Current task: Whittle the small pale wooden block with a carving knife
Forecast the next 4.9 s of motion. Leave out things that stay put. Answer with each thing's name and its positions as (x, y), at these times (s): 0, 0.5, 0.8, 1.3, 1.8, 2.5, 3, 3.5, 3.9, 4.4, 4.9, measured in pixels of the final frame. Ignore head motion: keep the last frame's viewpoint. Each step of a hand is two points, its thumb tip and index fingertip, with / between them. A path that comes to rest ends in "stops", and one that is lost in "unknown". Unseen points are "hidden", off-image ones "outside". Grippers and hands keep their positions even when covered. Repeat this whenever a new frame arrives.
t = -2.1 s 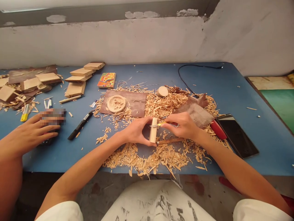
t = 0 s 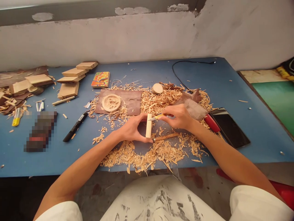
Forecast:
small yellow-handled carving knife: (158, 117) (158, 117) (153, 122) (158, 118) (166, 112) (158, 120) (162, 113) (156, 124) (158, 117) (176, 98) (156, 122)
right hand: (158, 119)/(163, 117) (158, 120)/(162, 118) (154, 123)/(160, 123) (158, 121)/(164, 120) (166, 112)/(170, 112) (158, 122)/(163, 121) (164, 112)/(169, 112) (157, 125)/(162, 123) (159, 119)/(164, 118) (170, 100)/(175, 103) (156, 124)/(162, 124)

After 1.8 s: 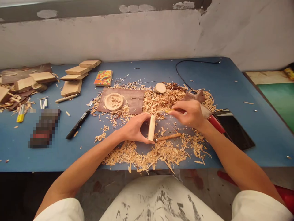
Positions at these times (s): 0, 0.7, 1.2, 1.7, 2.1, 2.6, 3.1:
small yellow-handled carving knife: (169, 112) (160, 120) (164, 113) (158, 124) (161, 117) (179, 99) (158, 122)
right hand: (169, 112)/(173, 113) (160, 122)/(165, 121) (166, 113)/(171, 113) (159, 125)/(164, 123) (161, 119)/(166, 118) (173, 100)/(177, 103) (158, 125)/(164, 124)

